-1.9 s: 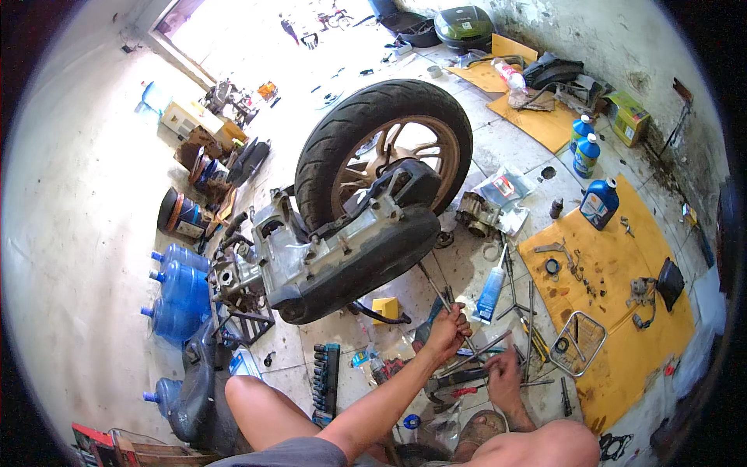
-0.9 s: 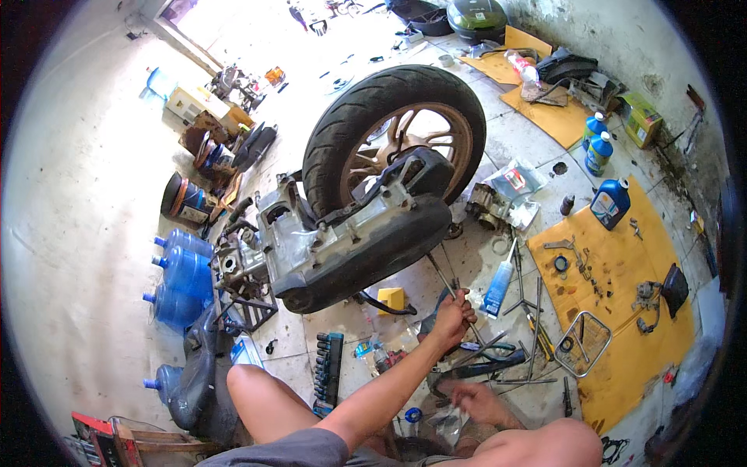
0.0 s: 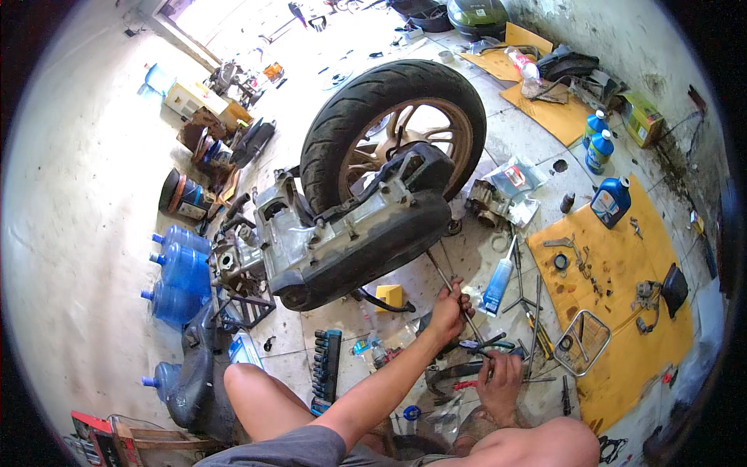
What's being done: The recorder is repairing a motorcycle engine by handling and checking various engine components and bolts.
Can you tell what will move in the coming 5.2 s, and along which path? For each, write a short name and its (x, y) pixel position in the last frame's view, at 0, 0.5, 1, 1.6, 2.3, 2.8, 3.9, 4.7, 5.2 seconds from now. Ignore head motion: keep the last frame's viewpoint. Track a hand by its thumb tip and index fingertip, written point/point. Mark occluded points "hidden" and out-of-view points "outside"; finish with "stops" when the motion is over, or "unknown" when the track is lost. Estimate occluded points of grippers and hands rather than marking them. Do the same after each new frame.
metal T-handle socket wrench: (459, 301) (454, 295) (455, 294) (459, 296) (439, 345) (434, 318) (408, 312) stops
left hand: (457, 283)/(460, 279) (454, 278)/(451, 270) (478, 335)/(483, 331) (484, 330)/(480, 351) (385, 273)/(384, 268) (395, 268)/(399, 264) (412, 305)/(418, 311) (402, 307)/(414, 310) (403, 304)/(412, 307)
right hand: (489, 369)/(487, 356) (478, 347)/(482, 331) (480, 333)/(482, 327) (475, 344)/(483, 335) (456, 378)/(462, 344) (439, 353)/(447, 332) (416, 355)/(429, 352) (411, 346)/(421, 341) (415, 341)/(421, 341)

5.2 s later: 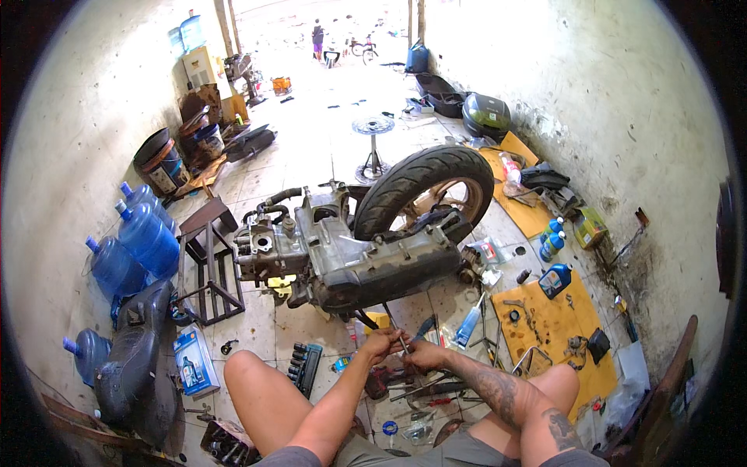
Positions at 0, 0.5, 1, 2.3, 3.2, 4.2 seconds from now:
metal T-handle socket wrench: (398, 334) (404, 348) (405, 345) (399, 339) (402, 342) (352, 347)
left hand: (399, 327)/(404, 331) (392, 313)/(383, 301) (389, 311)/(384, 301) (416, 410)/(427, 377) (417, 377)/(423, 341) (330, 342)/(330, 325)
right hand: (404, 360)/(406, 361) (417, 396)/(428, 372) (419, 372)/(412, 377) (403, 386)/(410, 373) (414, 384)/(415, 379) (357, 394)/(366, 397)

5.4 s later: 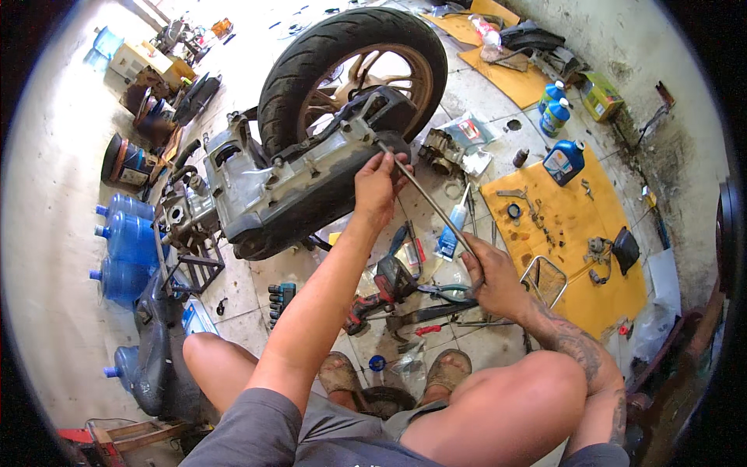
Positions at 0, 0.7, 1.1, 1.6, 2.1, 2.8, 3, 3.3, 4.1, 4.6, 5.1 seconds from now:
metal T-handle socket wrench: (438, 210) (418, 205) (439, 232) (447, 218) (441, 254) (399, 240) (415, 249) (391, 242) (396, 243) (405, 236) (403, 236)
left hand: (387, 154)/(394, 151) (431, 203)/(429, 202) (411, 184)/(408, 176) (452, 220)/(458, 217) (413, 200)/(435, 204) (357, 184)/(361, 180) (352, 195)/(354, 189) (351, 193)/(351, 186) (351, 187)/(356, 183) (362, 186)/(368, 180) (367, 189)/(374, 182)
right hand: (465, 258)/(463, 236) (448, 270)/(454, 245) (465, 269)/(460, 257) (469, 259)/(469, 238) (453, 291)/(453, 268) (428, 280)/(425, 256) (417, 271)/(416, 255) (420, 283)/(422, 265) (422, 281)/(422, 248) (431, 279)/(431, 251) (428, 278)/(429, 257)

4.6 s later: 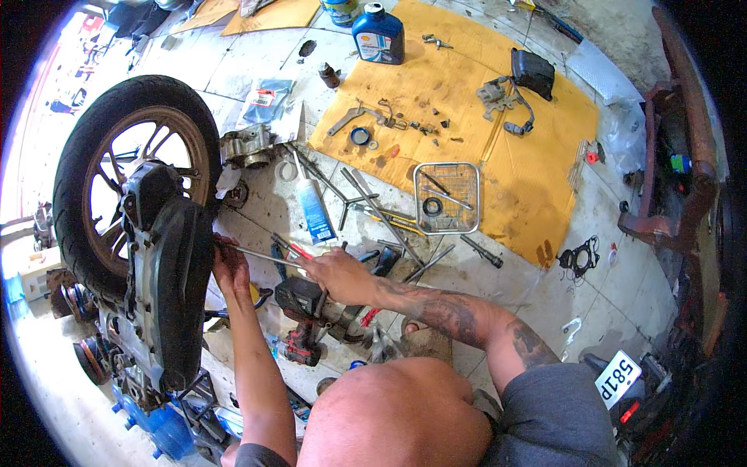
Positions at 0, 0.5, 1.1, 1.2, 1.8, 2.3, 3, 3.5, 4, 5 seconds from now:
metal T-handle socket wrench: (274, 259) (269, 264) (278, 266) (272, 267) (270, 323) (260, 331) (289, 308) (268, 340) (259, 364) (281, 405)
left hand: (212, 245)/(212, 236) (213, 249)/(214, 236) (281, 283)/(287, 271) (237, 299)/(237, 288) (206, 310)/(205, 305) (241, 331)/(250, 311) (204, 340)/(202, 329) (211, 318)/(209, 314) (202, 338)/(200, 333) (258, 397)/(267, 383)
right hand: (324, 281)/(301, 258) (317, 286)/(303, 266) (325, 290)/(326, 280) (324, 295)/(326, 284) (317, 339)/(313, 333) (313, 356)/(315, 348) (336, 307)/(331, 292) (317, 368)/(311, 363) (316, 391)/(311, 389) (298, 410)/(295, 399)

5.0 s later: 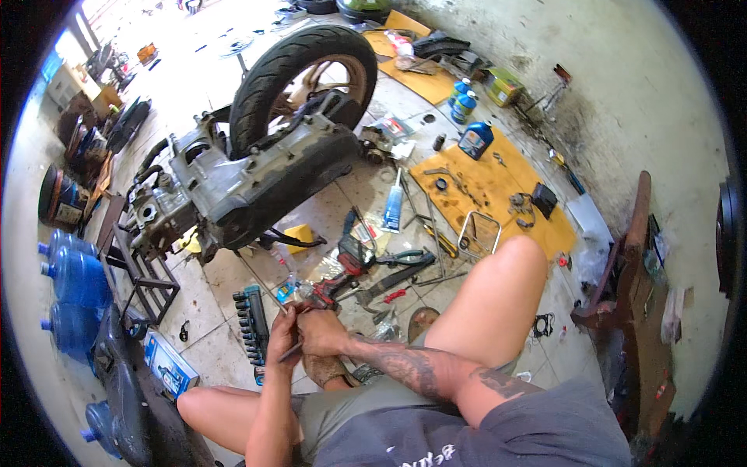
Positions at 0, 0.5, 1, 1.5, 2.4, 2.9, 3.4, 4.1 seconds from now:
metal T-handle socket wrench: (292, 327) (276, 295) (263, 275) (258, 274) (338, 234) (336, 241) (342, 236) (363, 225)
left hand: (281, 304)/(294, 299) (245, 277)/(231, 268) (225, 235)/(218, 222) (275, 300)/(290, 304) (305, 202)/(311, 198) (344, 270)/(341, 260) (421, 276)/(418, 248) (137, 177)/(134, 183)
right hand: (307, 338)/(307, 329) (315, 346)/(316, 337) (305, 329)/(309, 322) (298, 334)/(302, 328) (374, 279)/(368, 256) (362, 271)/(361, 271) (377, 286)/(374, 279) (347, 245)/(365, 228)

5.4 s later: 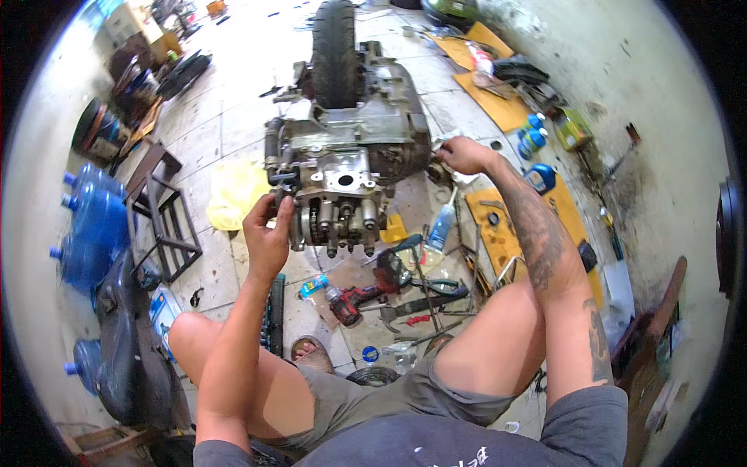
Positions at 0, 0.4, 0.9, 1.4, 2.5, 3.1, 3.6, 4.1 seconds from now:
scooter engine with rear wheel: (350, 134) (356, 136) (373, 140) (373, 128) stops
plastic gasket packet with red label: (457, 145) (457, 145) (457, 145) (457, 145) (459, 152) (483, 191) (405, 349) (376, 346)
left hand: (285, 196)/(287, 200) (276, 189)/(285, 185) (276, 218)/(279, 202) (274, 326)/(264, 312) (254, 345)/(244, 332) (378, 337)/(374, 319) (405, 350)/(407, 338) (358, 347)/(355, 337)
right hand: (436, 152)/(444, 156) (585, 184)/(585, 173) (570, 276)/(571, 274) (479, 174)/(488, 175) (465, 160)/(475, 154) (490, 170)/(488, 180) (430, 362)/(431, 356) (418, 291)/(419, 292)

